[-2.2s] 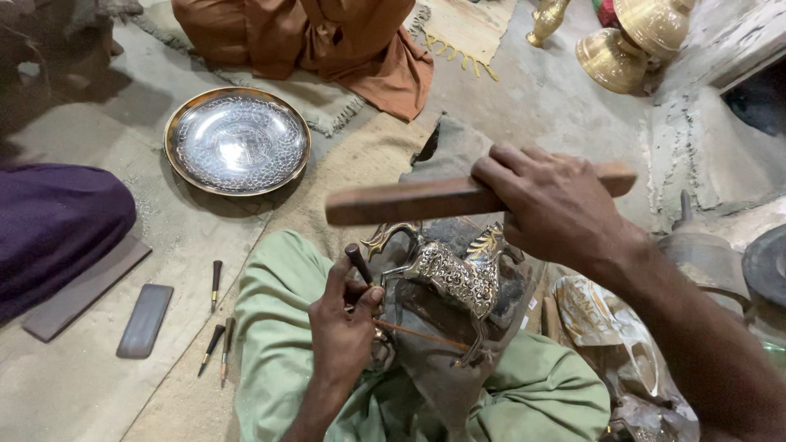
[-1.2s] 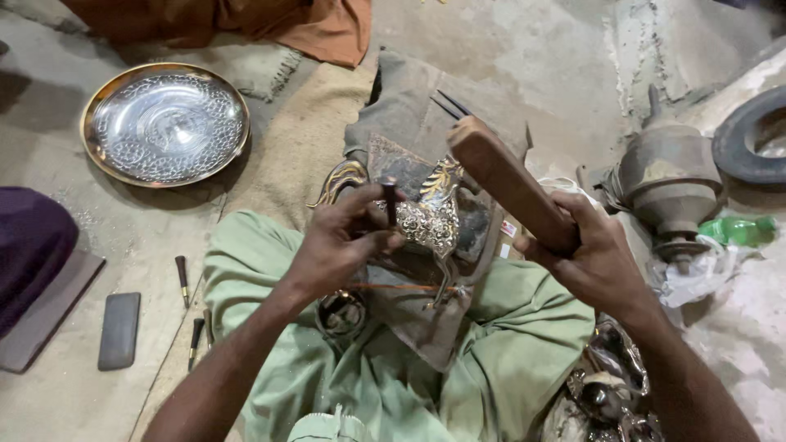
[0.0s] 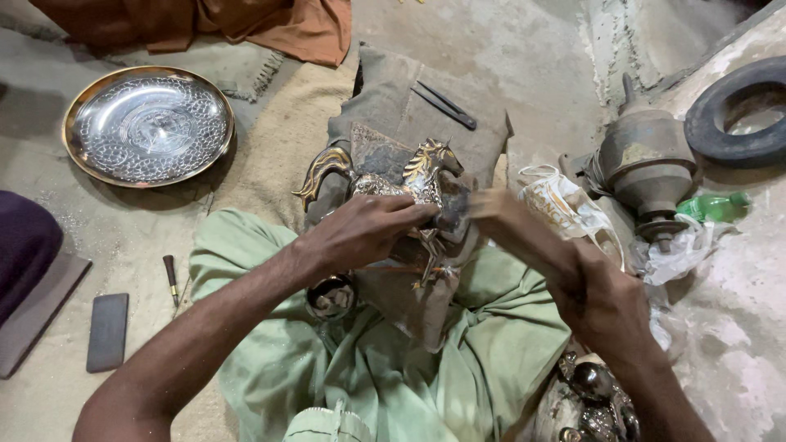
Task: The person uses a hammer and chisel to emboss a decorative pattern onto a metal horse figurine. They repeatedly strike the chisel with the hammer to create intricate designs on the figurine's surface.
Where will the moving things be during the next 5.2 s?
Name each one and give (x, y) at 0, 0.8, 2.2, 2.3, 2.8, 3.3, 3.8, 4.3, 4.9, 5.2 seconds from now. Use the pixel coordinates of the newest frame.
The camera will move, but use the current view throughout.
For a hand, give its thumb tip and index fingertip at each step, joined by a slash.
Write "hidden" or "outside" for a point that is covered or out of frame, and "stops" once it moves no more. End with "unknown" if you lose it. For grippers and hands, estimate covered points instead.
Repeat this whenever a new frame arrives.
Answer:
wooden mallet stick: (536, 246) (526, 247) (576, 228) (531, 228) (531, 228) (589, 232) (619, 225) (638, 224) (541, 235) (635, 240)
small dark-handled chisel: (430, 222) (432, 219) (448, 213) (444, 215) (442, 214) (445, 212) stops
left hand: (405, 233)/(436, 209) (412, 236)/(441, 203) (427, 257)/(459, 204) (425, 257)/(457, 205) (424, 246)/(455, 200) (423, 234)/(453, 198) (424, 256)/(454, 202) (425, 252)/(454, 199) (420, 242)/(455, 202) (424, 245)/(459, 202)
right hand: (551, 278)/(575, 235) (552, 273)/(572, 244) (552, 245)/(584, 236) (545, 253)/(565, 233) (550, 245)/(565, 233) (551, 246)/(567, 240) (554, 249)/(573, 241) (552, 249)/(568, 242) (559, 252)/(574, 242) (572, 249)/(584, 249)

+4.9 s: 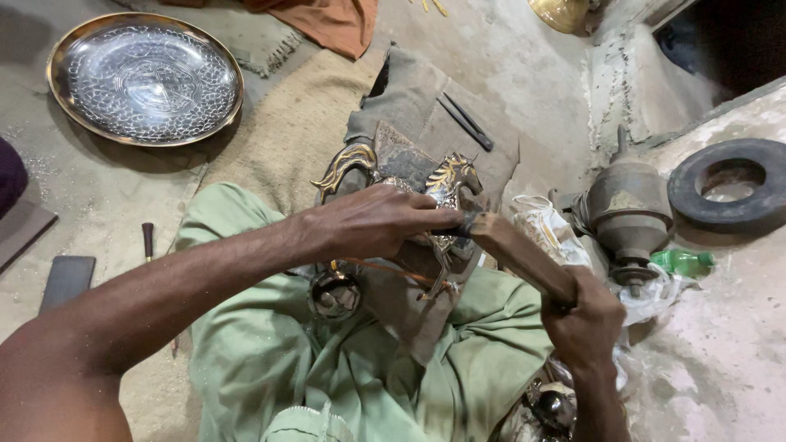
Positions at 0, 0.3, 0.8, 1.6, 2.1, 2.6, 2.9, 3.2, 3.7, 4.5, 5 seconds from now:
wooden mallet stick: (531, 262) (619, 281) (666, 286) (561, 275) (552, 274) (562, 271) (588, 269) (681, 291) (642, 267) (550, 256) (532, 253)
small dark-handled chisel: (451, 228) (456, 231) (457, 235) (456, 243) (455, 243) (458, 243) (457, 240) (456, 237) (456, 234) (451, 228) (444, 224)
left hand: (420, 252)/(463, 218) (426, 255)/(468, 218) (426, 272)/(469, 222) (430, 272)/(468, 236) (435, 269)/(475, 238) (431, 271)/(465, 237) (432, 269)/(465, 236) (429, 266)/(463, 234) (412, 244)/(465, 228) (403, 230)/(457, 224) (400, 223)/(453, 221)
right hand: (546, 281)/(561, 274) (560, 280)/(570, 282) (569, 280)/(591, 279) (576, 282)/(588, 272) (587, 289)/(596, 275) (596, 286)/(602, 270) (599, 273)/(613, 261) (601, 265)/(618, 264) (588, 268)/(604, 265) (581, 274)/(590, 257) (559, 274)/(572, 257)

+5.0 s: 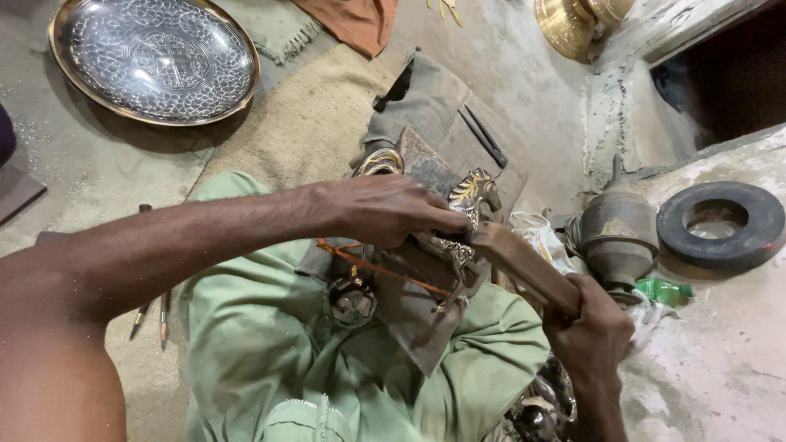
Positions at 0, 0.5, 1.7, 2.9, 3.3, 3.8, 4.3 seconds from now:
wooden mallet stick: (531, 270) (524, 268) (524, 254) (530, 244) (533, 240) (547, 236) (535, 233)
small dark-handled chisel: (454, 236) (449, 229) (433, 216) (421, 212) stops
left hand: (410, 230)/(464, 234) (404, 230)/(465, 219) (389, 227)/(443, 204) (382, 216)/(437, 203) stops
right hand: (554, 293)/(569, 278) (536, 290)/(553, 279) (497, 277)/(512, 265) (497, 272)/(514, 274) (505, 260)/(523, 259) (517, 258)/(539, 258) (521, 262)/(548, 249)

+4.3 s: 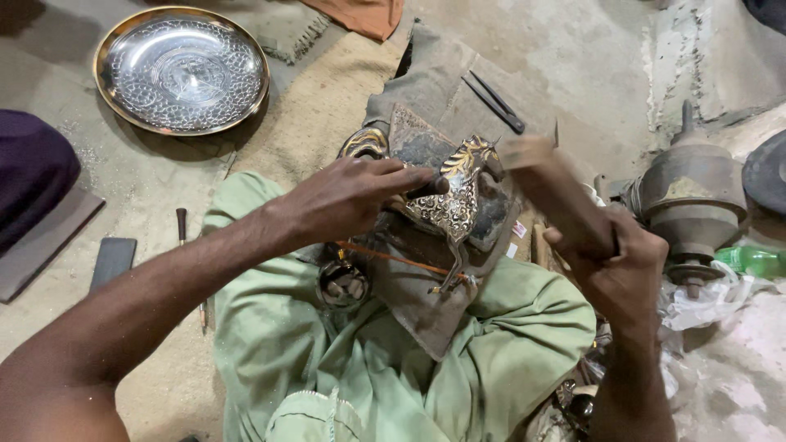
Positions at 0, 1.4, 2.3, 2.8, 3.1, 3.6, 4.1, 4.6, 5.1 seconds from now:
wooden mallet stick: (564, 203) (605, 191) (564, 254) (596, 263) (549, 253) (596, 261) (556, 257) (537, 251) (538, 250)
small dark-handled chisel: (425, 189) (420, 183) (462, 216) (465, 217) (461, 216) (474, 214) (472, 213) (467, 214) (464, 213)
left hand: (388, 201)/(439, 174) (378, 195)/(432, 169) (437, 249)/(481, 205) (442, 240)/(482, 203) (444, 222)/(483, 201) (442, 225)/(490, 198) (436, 245)/(492, 204) (437, 223)/(488, 199) (435, 218)/(485, 202)
right hand: (549, 236)/(581, 219) (542, 240)/(569, 244) (572, 293)/(611, 262) (581, 297)/(629, 256) (577, 301)/(599, 257) (560, 290)/(622, 251) (547, 294)/(601, 258) (540, 299)/(576, 258) (546, 295)/(577, 255)

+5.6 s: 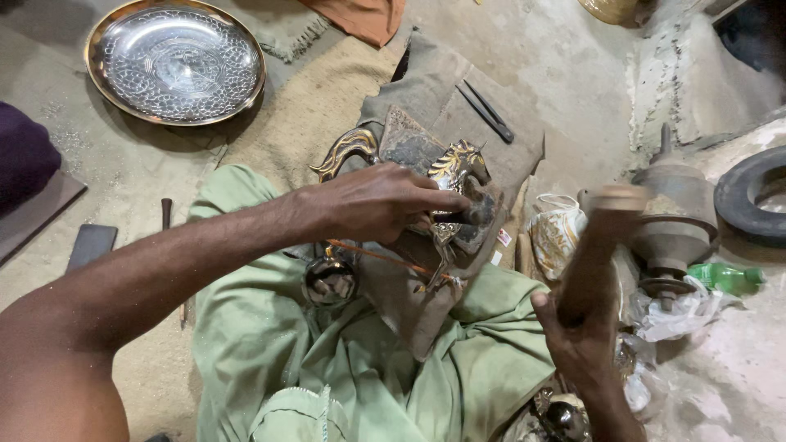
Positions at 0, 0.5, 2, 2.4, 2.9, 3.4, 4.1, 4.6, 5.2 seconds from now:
wooden mallet stick: (598, 255) (600, 255) (576, 243) (577, 248) (534, 243) (567, 241) (514, 241) (535, 223) (523, 213)
small dark-handled chisel: (454, 217) (455, 216) (449, 212) (446, 209) (438, 207) (440, 207) (428, 202) (425, 196) (416, 192)
left hand: (424, 218)/(470, 203) (421, 222)/(469, 204) (418, 219)/(464, 206) (412, 214)/(462, 202) (409, 209)/(463, 195) (393, 216)/(454, 202) (392, 210)/(444, 195) (391, 207)/(438, 187) (390, 206)/(435, 180)
right hand: (539, 295)/(577, 263) (547, 289)/(589, 256) (555, 272)/(594, 225) (562, 273)/(605, 225) (560, 288)/(585, 231) (543, 269)/(587, 226) (525, 275)/(553, 232) (513, 259)/(555, 212) (514, 246)/(548, 209)

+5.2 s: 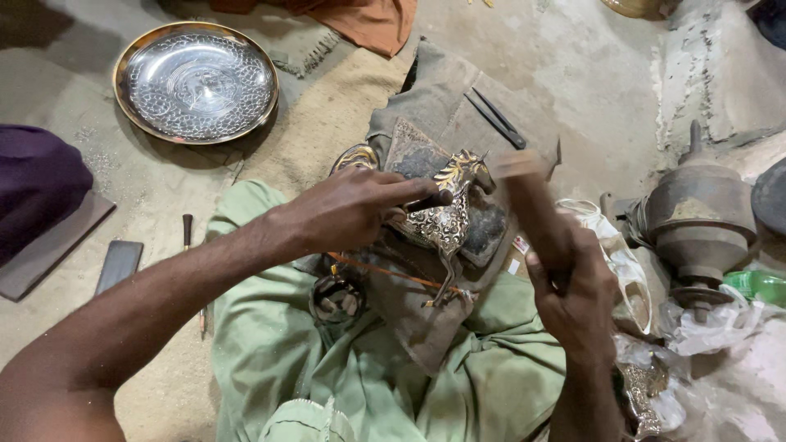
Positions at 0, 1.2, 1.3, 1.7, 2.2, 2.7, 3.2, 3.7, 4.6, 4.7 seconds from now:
wooden mallet stick: (538, 221) (535, 190) (533, 191) (525, 197) (553, 169) (527, 194) (532, 153) (525, 187) (491, 187) (481, 198)
small dark-handled chisel: (426, 203) (418, 194) (418, 194) (410, 191) (405, 191) (398, 185) (389, 187) (389, 187) (378, 184) (376, 185)
left hand: (400, 217)/(444, 190) (404, 218)/(437, 180) (402, 217)/(437, 179) (391, 213)/(424, 175) (393, 213)/(418, 176) (382, 212)/(403, 173) (372, 212)/(399, 170) (375, 214)/(395, 174) (358, 213)/(382, 173) (354, 213)/(379, 173)
right hand: (530, 254)/(565, 216) (567, 223)/(570, 184) (572, 213)/(570, 174) (565, 213)/(563, 187) (556, 216)/(570, 182) (562, 214)/(548, 169) (547, 200)/(560, 149) (558, 207)/(537, 157) (524, 224)/(516, 173) (530, 238)/(512, 186)

